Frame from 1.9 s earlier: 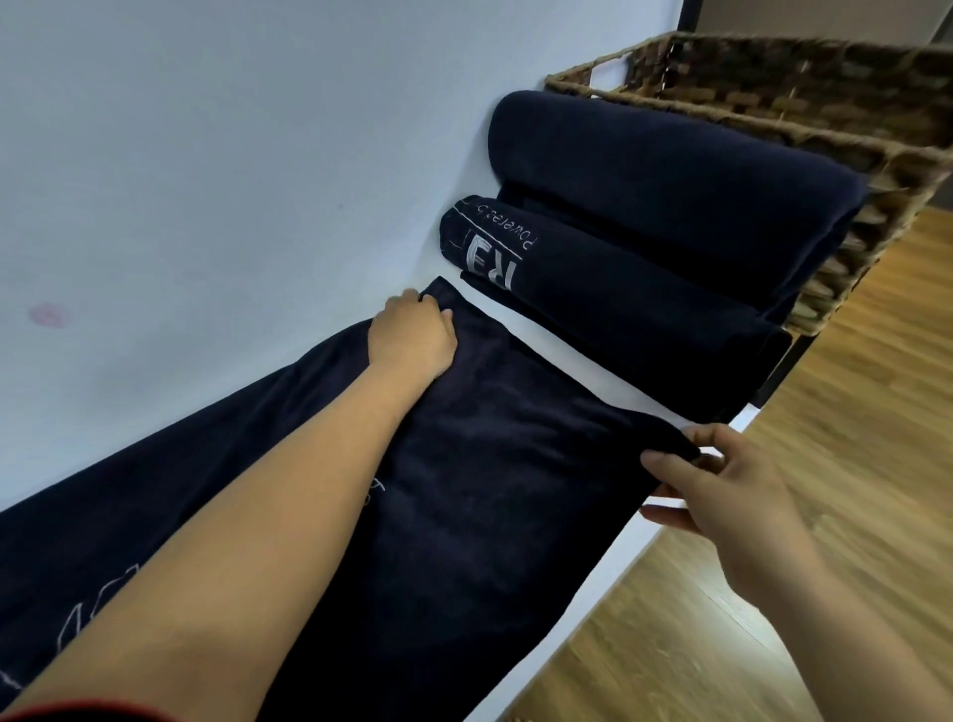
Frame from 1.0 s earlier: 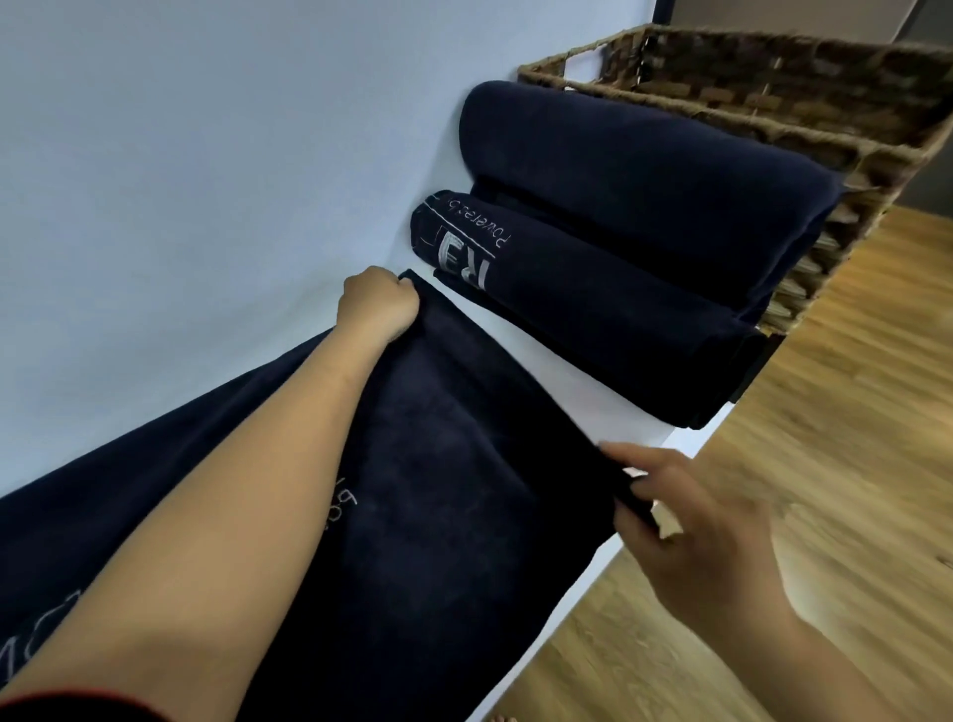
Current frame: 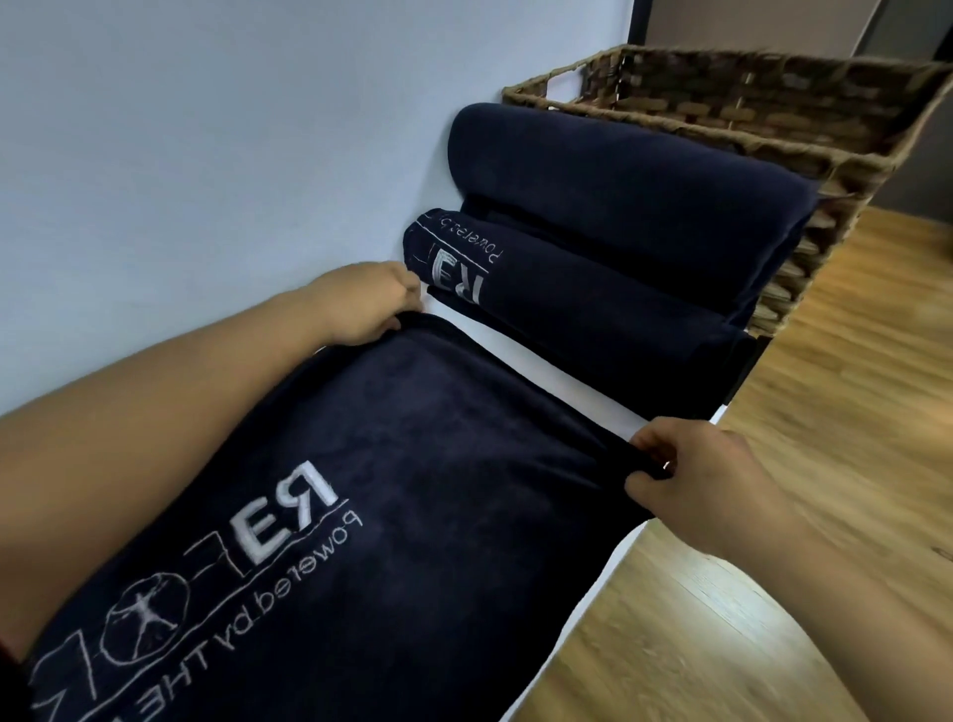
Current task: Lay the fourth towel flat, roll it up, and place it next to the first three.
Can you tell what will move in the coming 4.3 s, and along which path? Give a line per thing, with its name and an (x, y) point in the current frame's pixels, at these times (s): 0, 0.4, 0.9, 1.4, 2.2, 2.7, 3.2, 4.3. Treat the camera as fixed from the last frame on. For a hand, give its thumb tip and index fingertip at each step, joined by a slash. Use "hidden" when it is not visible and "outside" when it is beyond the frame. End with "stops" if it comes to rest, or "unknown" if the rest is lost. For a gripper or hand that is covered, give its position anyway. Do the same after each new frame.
navy towel with white embroidered logo: (357, 536) (361, 523) (371, 520) (369, 515) (341, 532) (339, 538) (386, 493) (343, 537)
left hand: (398, 326)/(421, 311) (393, 308)/(415, 316) (408, 309)/(431, 315) (410, 317)/(427, 323) (385, 331)/(388, 331) (407, 330)/(392, 323) (387, 342)/(407, 349) (384, 353)/(420, 326)
right hand: (630, 472)/(626, 467) (626, 453)/(628, 454) (608, 445)/(634, 454) (608, 465)/(635, 454) (633, 495)/(610, 489) (595, 464)/(617, 455) (587, 476)/(610, 463) (558, 490)/(574, 447)

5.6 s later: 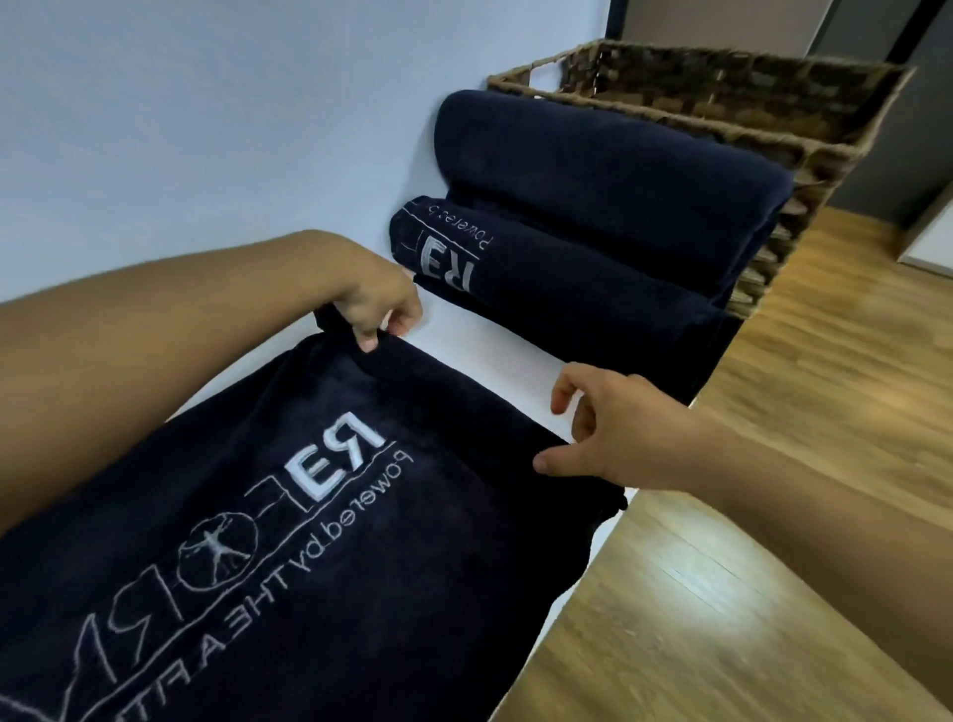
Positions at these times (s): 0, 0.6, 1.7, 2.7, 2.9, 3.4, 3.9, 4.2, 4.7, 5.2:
navy towel with white embroidered logo: (320, 536) (349, 505) (318, 532) (316, 536) (333, 521) (298, 554) (303, 544) (338, 520) (302, 517) (387, 493)
left hand: (366, 346)/(390, 335) (380, 329)/(392, 314) (386, 329)/(436, 314) (350, 366)/(403, 341) (372, 351)/(434, 337) (315, 394)/(351, 353) (340, 378)/(405, 353) (375, 340)/(446, 329) (275, 431)/(293, 381) (368, 377)/(434, 332)
right hand: (531, 460)/(550, 419) (547, 431)/(568, 404) (539, 438)/(544, 387) (475, 466)/(483, 372) (500, 447)/(493, 350) (425, 577)/(450, 470) (440, 477)/(460, 381) (490, 413)/(494, 332) (379, 641)/(393, 492) (492, 428)/(478, 325)

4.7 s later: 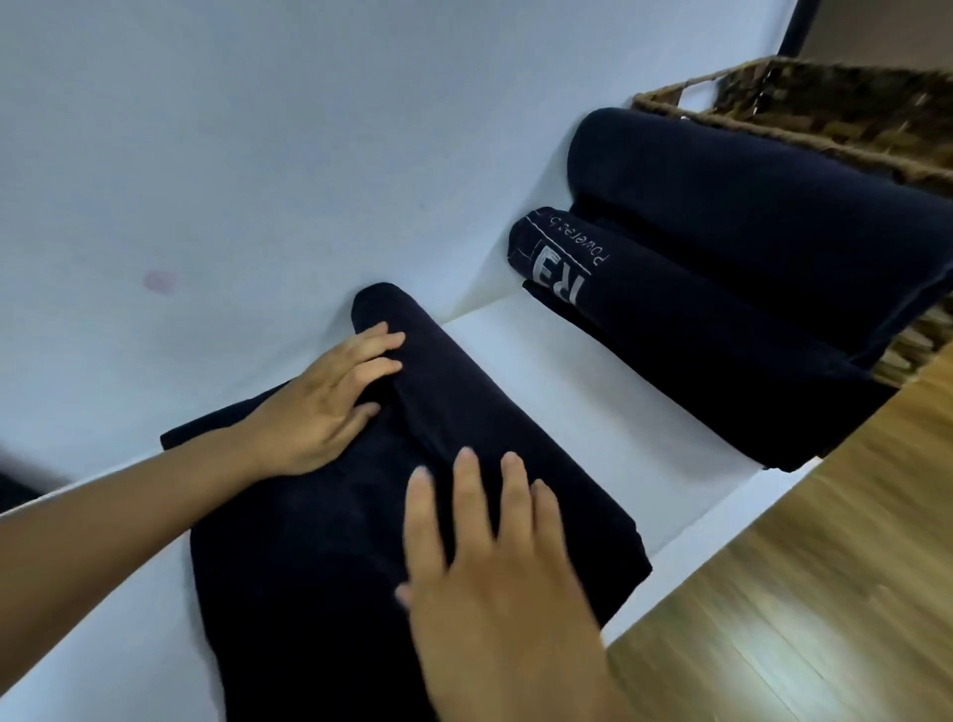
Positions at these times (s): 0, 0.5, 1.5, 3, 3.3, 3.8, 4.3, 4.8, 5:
navy towel with white embroidered logo: (387, 476) (461, 476) (464, 467) (531, 417) (543, 428) (616, 332) (692, 232) (686, 250) (698, 247)
left hand: (379, 398)/(401, 358) (463, 368)/(532, 337) (439, 361)/(512, 320) unknown
right hand: (430, 602)/(467, 475) (570, 439)/(575, 339) (510, 479)/(538, 361) (586, 483)/(627, 374) (595, 517)/(654, 429) unknown

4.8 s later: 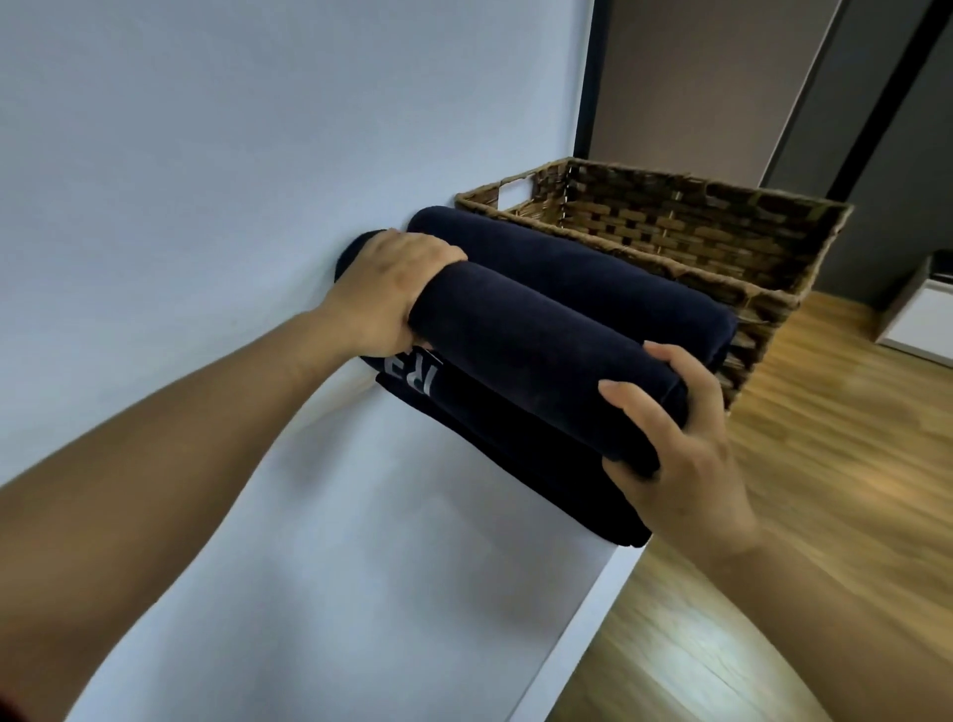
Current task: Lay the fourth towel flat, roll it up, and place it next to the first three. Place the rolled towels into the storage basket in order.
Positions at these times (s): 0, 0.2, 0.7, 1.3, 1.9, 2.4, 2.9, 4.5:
navy towel with white embroidered logo: (514, 350) (521, 350) (512, 351) (523, 364) (530, 384) (528, 385) (534, 388) (575, 352)
plain rolled navy towel: (581, 278) (581, 278) (581, 278) (595, 293) (610, 304) (582, 326) (591, 303) (636, 293)
left hand: (434, 342)/(463, 261) (467, 379)/(499, 273) (528, 300)/(537, 272) (521, 294)/(531, 306) (516, 326)/(502, 283) (517, 316)/(502, 277) (518, 312)/(509, 286) (542, 308)/(524, 278)
right hand: (612, 439)/(609, 385) (610, 455)/(610, 387) (689, 404)/(700, 345) (669, 345)/(714, 343) (635, 367)/(667, 310) (543, 326)/(562, 234) (547, 306)/(544, 239) (614, 321)/(596, 322)

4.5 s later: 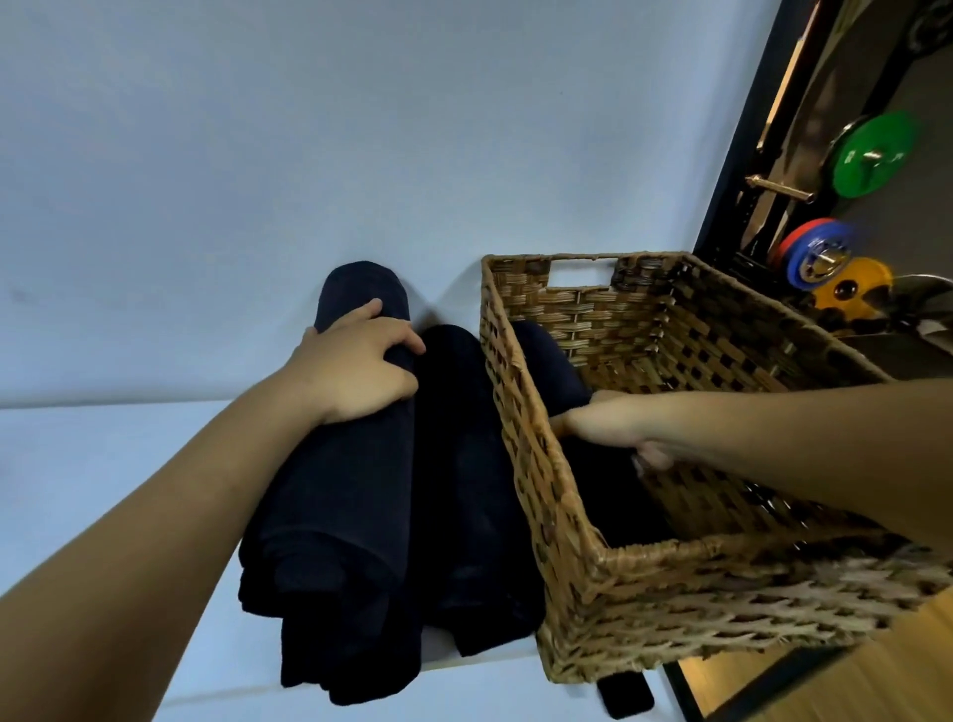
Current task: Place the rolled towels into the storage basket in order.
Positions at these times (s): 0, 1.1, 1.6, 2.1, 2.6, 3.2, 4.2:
navy towel with white embroidered logo: (340, 439) (385, 302) (726, 374) (651, 416) (635, 427) (648, 421) hidden
rolled navy towel with white lettering: (354, 633) (354, 633) (356, 504) (357, 511) (359, 514) (344, 507) (692, 319)
left hand: (406, 388)/(435, 353) (376, 159)/(452, 193) (425, 431)/(398, 386) (413, 429)/(396, 376) (417, 432)/(354, 373) (362, 435)/(323, 412) (567, 288)/(522, 256)
right hand: (538, 449)/(560, 445) (436, 190)/(406, 245) (652, 382)/(704, 296) (625, 482)/(649, 364) (650, 474)/(611, 370) (596, 313)/(605, 284) (623, 253)/(632, 277)

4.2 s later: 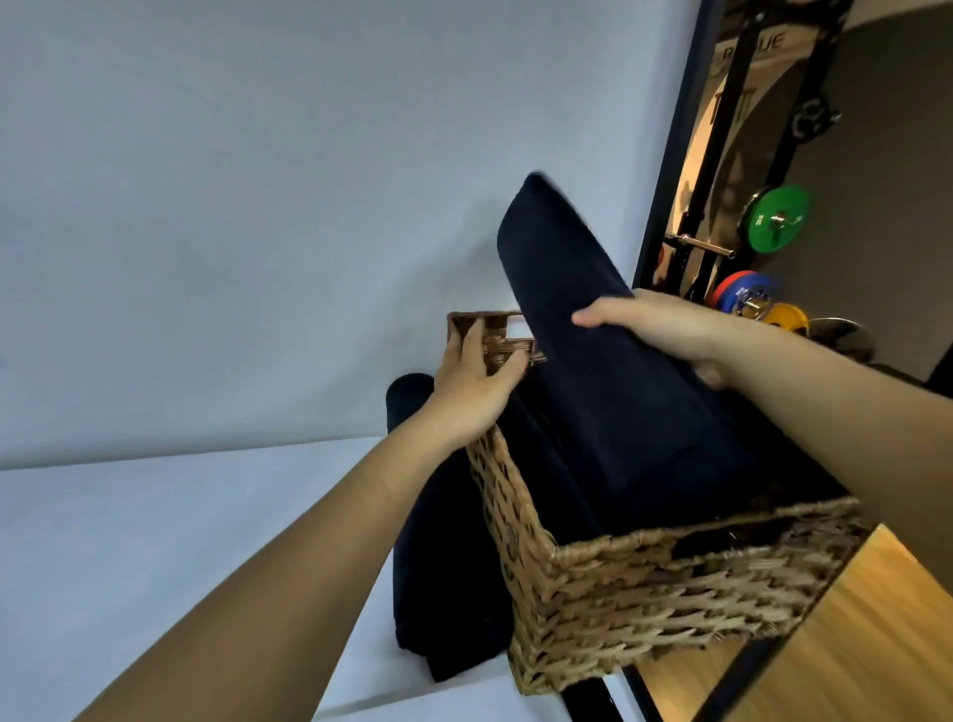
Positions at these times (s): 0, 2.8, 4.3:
rolled navy towel with white lettering: (618, 365) (544, 430) (544, 430)
plain rolled navy towel: (442, 536) (677, 325) (568, 449)
left hand: (523, 342)/(485, 315) (520, 376)/(526, 377) (593, 367)/(592, 353)
right hand: (565, 315)/(575, 332) (605, 258)/(610, 282) (572, 420)/(597, 363)

